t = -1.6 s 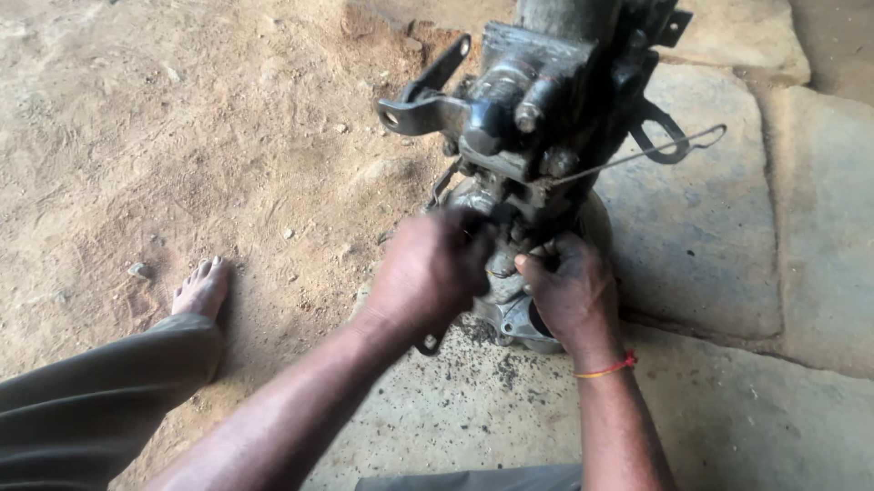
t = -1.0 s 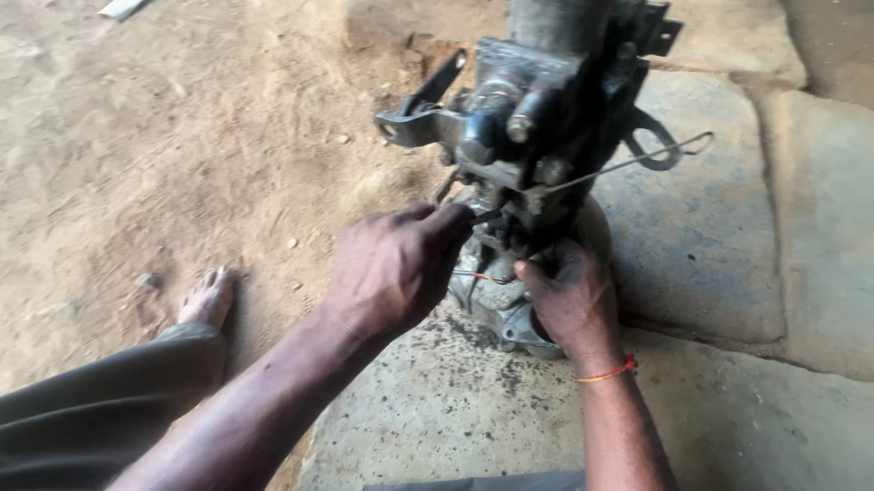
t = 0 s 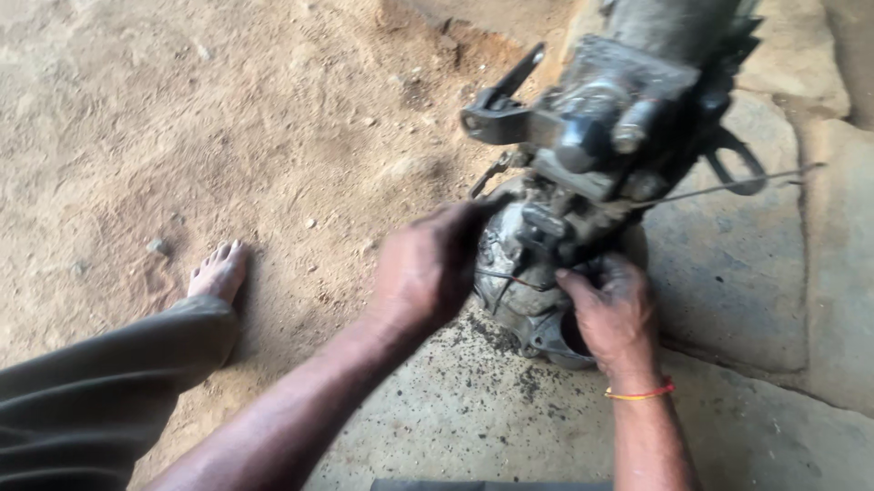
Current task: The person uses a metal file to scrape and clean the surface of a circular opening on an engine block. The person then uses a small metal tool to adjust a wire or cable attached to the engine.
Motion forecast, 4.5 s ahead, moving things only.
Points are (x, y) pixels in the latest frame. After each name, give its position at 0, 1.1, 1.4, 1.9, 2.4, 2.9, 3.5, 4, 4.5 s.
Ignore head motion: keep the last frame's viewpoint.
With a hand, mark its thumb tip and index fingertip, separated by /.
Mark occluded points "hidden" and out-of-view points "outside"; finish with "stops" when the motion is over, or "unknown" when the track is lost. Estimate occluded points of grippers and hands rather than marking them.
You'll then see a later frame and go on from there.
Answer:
flat metal file: (489, 205) (521, 273) (502, 260) (500, 253) (502, 223) (515, 239) (500, 235) (494, 221) (507, 240)
left hand: (490, 214)/(505, 193) (514, 287)/(522, 299) (514, 269)/(513, 245) (516, 254)/(519, 231) (497, 239)/(503, 220) (497, 246)/(519, 245) (487, 225)/(510, 235) (485, 220)/(501, 222) (497, 244)/(524, 251)

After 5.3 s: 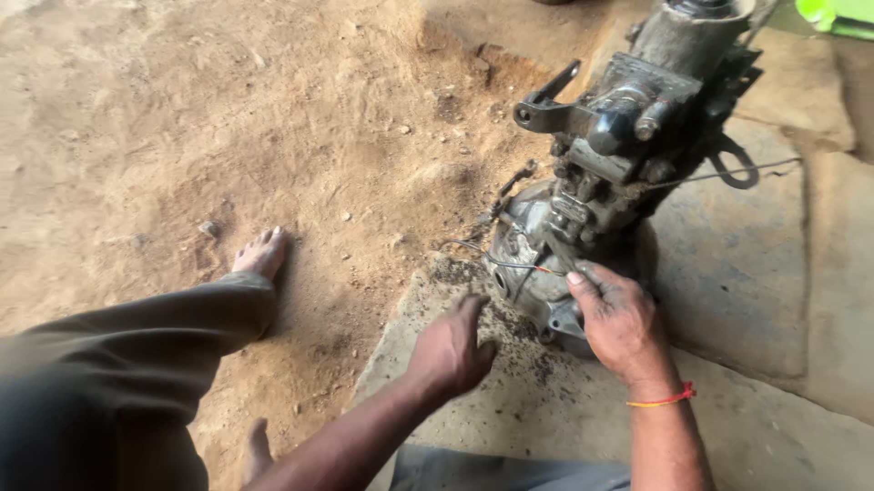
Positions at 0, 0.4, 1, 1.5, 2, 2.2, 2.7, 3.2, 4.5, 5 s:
flat metal file: (563, 256) (592, 248) (572, 255) (555, 247) (555, 253) (547, 245) (555, 250) (585, 266) (584, 269) (586, 259)
left hand: (495, 343)/(480, 297) (471, 365)/(493, 306) (503, 373)/(503, 310) (505, 377)/(508, 320) (512, 375)/(500, 296) (508, 332)/(492, 297) (543, 288)/(480, 219) (552, 293)/(481, 212) stops
right hand: (572, 273)/(572, 270) (597, 282)/(592, 255) (588, 280)/(577, 267) (563, 268)/(555, 258) (563, 275)/(557, 259) (556, 270)/(549, 256) (565, 274)/(558, 261) (594, 291)/(590, 274) (590, 288)/(600, 270) (594, 276)/(601, 260)

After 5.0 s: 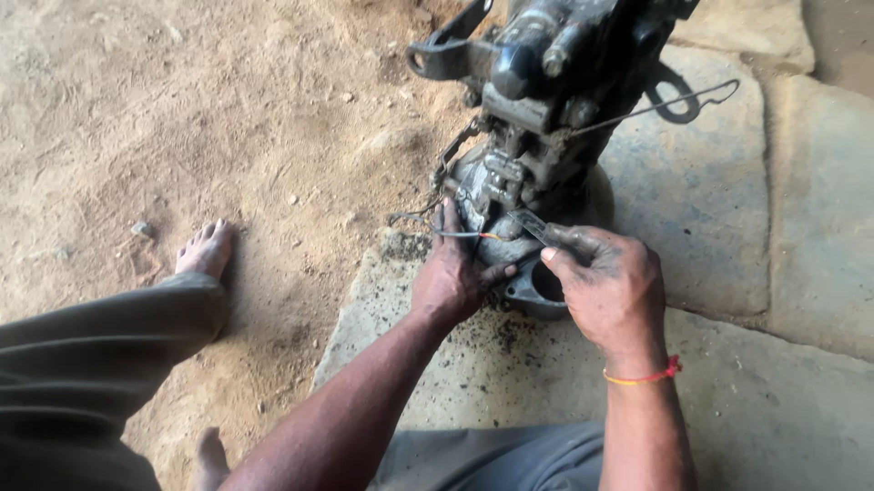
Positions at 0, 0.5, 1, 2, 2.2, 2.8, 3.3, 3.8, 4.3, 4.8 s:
flat metal file: (541, 230) (529, 229) (539, 229) (538, 224) (536, 225) (524, 237) (540, 212) (526, 216) (537, 235) (537, 233)
right hand: (550, 248)/(557, 230) (539, 242)/(545, 230) (549, 241)/(558, 225) (557, 232)/(557, 221) (555, 239)/(548, 227) (540, 248)/(541, 236) (545, 217)/(555, 214) (529, 220)/(543, 206) (550, 240)/(552, 232) (559, 249)/(552, 233)

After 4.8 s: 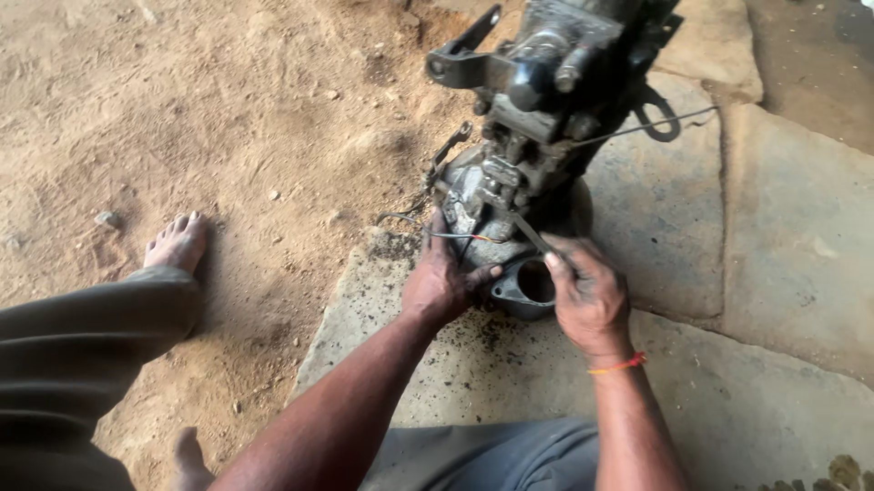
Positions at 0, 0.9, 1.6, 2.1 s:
flat metal file: (533, 236) (533, 228) (529, 215) (528, 231)
right hand: (552, 251)/(546, 237) (554, 238)/(555, 232) (548, 226)/(546, 218) (539, 237)/(539, 229)

